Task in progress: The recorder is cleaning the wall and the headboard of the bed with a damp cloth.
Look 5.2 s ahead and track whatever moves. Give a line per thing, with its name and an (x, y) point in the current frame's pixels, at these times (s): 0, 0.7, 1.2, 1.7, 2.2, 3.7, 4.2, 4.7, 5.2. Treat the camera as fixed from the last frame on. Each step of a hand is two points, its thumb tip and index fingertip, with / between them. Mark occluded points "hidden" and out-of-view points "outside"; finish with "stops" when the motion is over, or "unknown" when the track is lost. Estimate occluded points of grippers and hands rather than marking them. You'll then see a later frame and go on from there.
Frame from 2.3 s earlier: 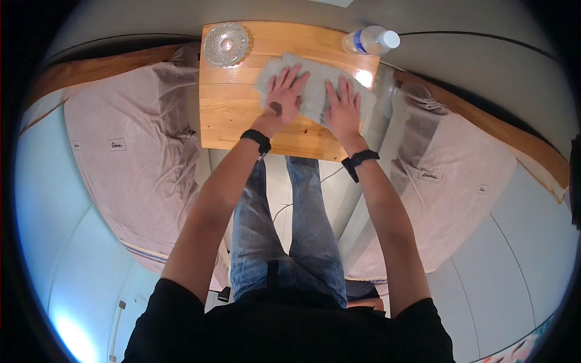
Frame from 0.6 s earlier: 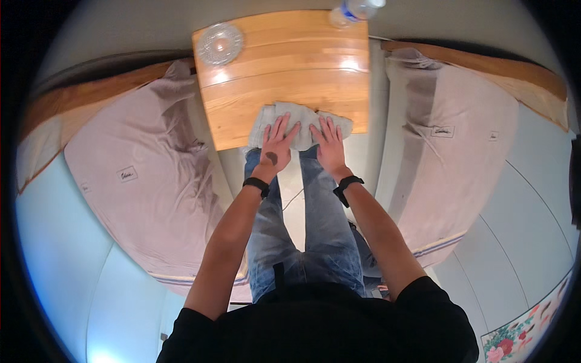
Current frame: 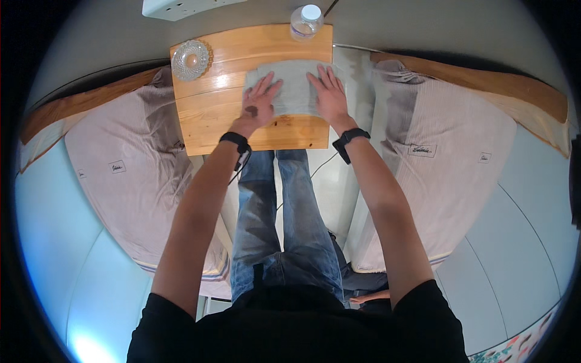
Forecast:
gray cleaning cloth: (295, 87) (270, 146) (276, 79) (275, 97) (281, 128) (272, 108) (273, 115) (276, 138) (237, 96)
left hand: (265, 107)/(280, 80) (256, 173)/(256, 147) (246, 94)/(260, 69) (250, 117)/(258, 92) (254, 146)/(264, 122) (247, 131)/(258, 106) (250, 135)/(259, 109) (256, 157)/(266, 137) (221, 111)/(223, 90)
right hand: (320, 97)/(309, 76) (284, 163)/(270, 149) (303, 85)/(287, 68) (293, 104)/(280, 85) (302, 138)/(288, 119) (285, 115)/(278, 94) (291, 125)/(279, 105) (289, 150)/(276, 131) (245, 104)/(235, 89)

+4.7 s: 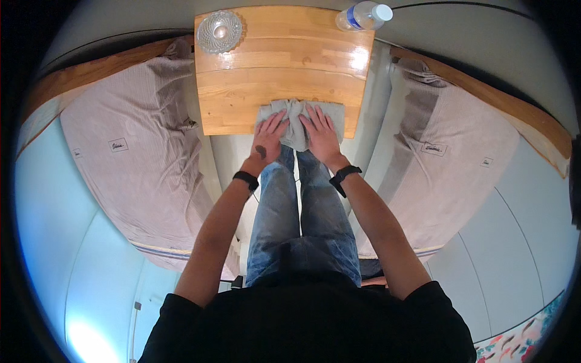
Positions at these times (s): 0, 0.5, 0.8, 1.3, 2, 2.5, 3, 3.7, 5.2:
gray cleaning cloth: (299, 123) (262, 76) (264, 108) (299, 124) (327, 127) (396, 199) (476, 194) (556, 143) (553, 141)
left hand: (275, 141)/(289, 121) (242, 89)/(247, 67) (245, 127)/(248, 105) (280, 146)/(289, 122) (314, 131)/(325, 120) (405, 195)/(410, 190) (481, 194)/(490, 187) (552, 150)/(562, 147) (549, 150)/(556, 152)
right hand: (311, 136)/(301, 116) (271, 85)/(261, 68) (274, 125)/(261, 104) (313, 138)/(301, 124) (338, 139)/(333, 131) (392, 198)/(391, 191) (473, 191)/(477, 182) (544, 150)/(558, 144) (541, 146)/(553, 141)

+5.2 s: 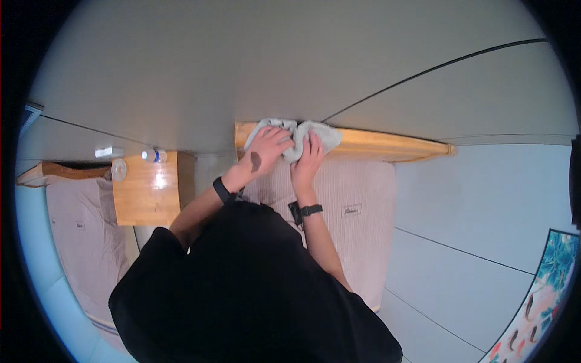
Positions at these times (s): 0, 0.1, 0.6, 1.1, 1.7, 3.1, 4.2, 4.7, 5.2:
gray cleaning cloth: (296, 138) (295, 138) (318, 112) (168, 42) (206, 36) (223, 104) (220, 112) (210, 114) (311, 121)
left hand: (278, 151)/(293, 143) (280, 149)/(294, 143) (294, 140)/(309, 136) (141, 89)/(136, 65) (170, 78)/(144, 51) (194, 123)/(182, 102) (178, 140)/(184, 117) (180, 135)/(183, 113) (279, 140)/(302, 125)
right hand: (301, 154)/(305, 136) (297, 152)/(303, 137) (342, 127)/(356, 122) (190, 63)/(169, 32) (225, 57)/(206, 34) (255, 128)/(238, 111) (243, 140)/(235, 115) (256, 145)/(238, 125) (330, 145)/(345, 126)

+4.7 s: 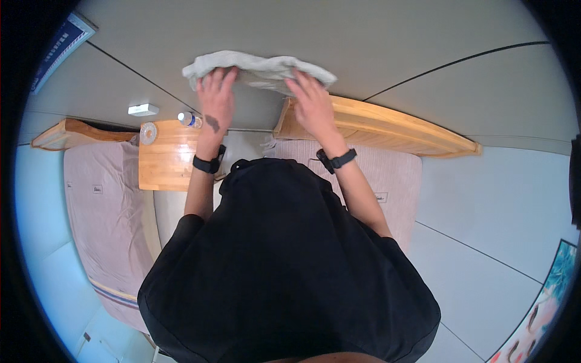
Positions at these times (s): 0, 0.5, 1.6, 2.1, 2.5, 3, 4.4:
gray cleaning cloth: (259, 71) (351, 89) (295, 84) (336, 106) (311, 102) (283, 112) (194, 177)
left hand: (225, 89)/(232, 68) (321, 103)/(343, 90) (262, 93)/(275, 77) (314, 116)/(334, 102) (280, 115)/(297, 98) (252, 138)/(262, 125) (180, 187)/(186, 176)
right hand: (299, 106)/(285, 83) (366, 115)/(382, 98) (334, 116)/(331, 91) (348, 124)/(356, 108) (312, 115)/(321, 95) (287, 121)/(280, 109) (207, 192)/(205, 178)

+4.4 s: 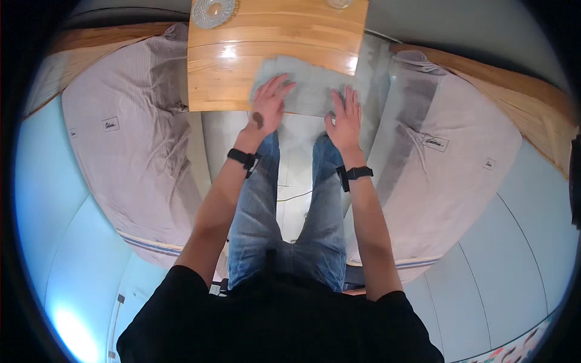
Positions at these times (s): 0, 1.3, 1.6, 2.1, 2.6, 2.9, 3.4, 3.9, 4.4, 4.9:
gray cleaning cloth: (309, 87) (288, 102) (294, 103) (310, 47) (300, 119) (307, 87) (307, 55) (310, 115) (303, 74) (227, 64)
left hand: (276, 103)/(293, 84) (260, 120)/(268, 93) (273, 120)/(286, 98) (292, 63)/(304, 40) (284, 139)/(293, 117) (288, 103)/(300, 82) (289, 68)/(301, 46) (295, 134)/(307, 114) (283, 81)/(299, 66) (200, 84)/(213, 61)
right hand: (329, 115)/(332, 92) (312, 123)/(306, 98) (314, 121)/(308, 96) (328, 67)/(325, 43) (314, 144)/(310, 118) (327, 109)/(318, 84) (327, 75)/(321, 49) (326, 150)/(322, 124) (326, 99)/(316, 74) (247, 79)/(236, 54)

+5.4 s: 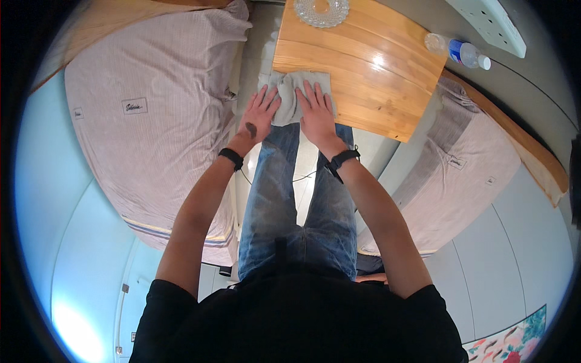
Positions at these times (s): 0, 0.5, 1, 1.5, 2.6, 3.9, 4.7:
gray cleaning cloth: (292, 96) (356, 104) (387, 122) (368, 100) (329, 19) (320, 13) (324, 18)
left hand: (266, 117)/(279, 99) (335, 115)/(354, 103) (381, 134)/(395, 125) (346, 110)/(362, 90) (325, 45)/(325, 23) (324, 37)/(322, 22) (320, 33)/(324, 15)
right hand: (305, 115)/(299, 90) (371, 129)/(371, 103) (390, 155)/(397, 135) (380, 129)/(383, 103) (345, 35)/(336, 14) (330, 20)/(322, 7) (339, 13)/(329, 8)

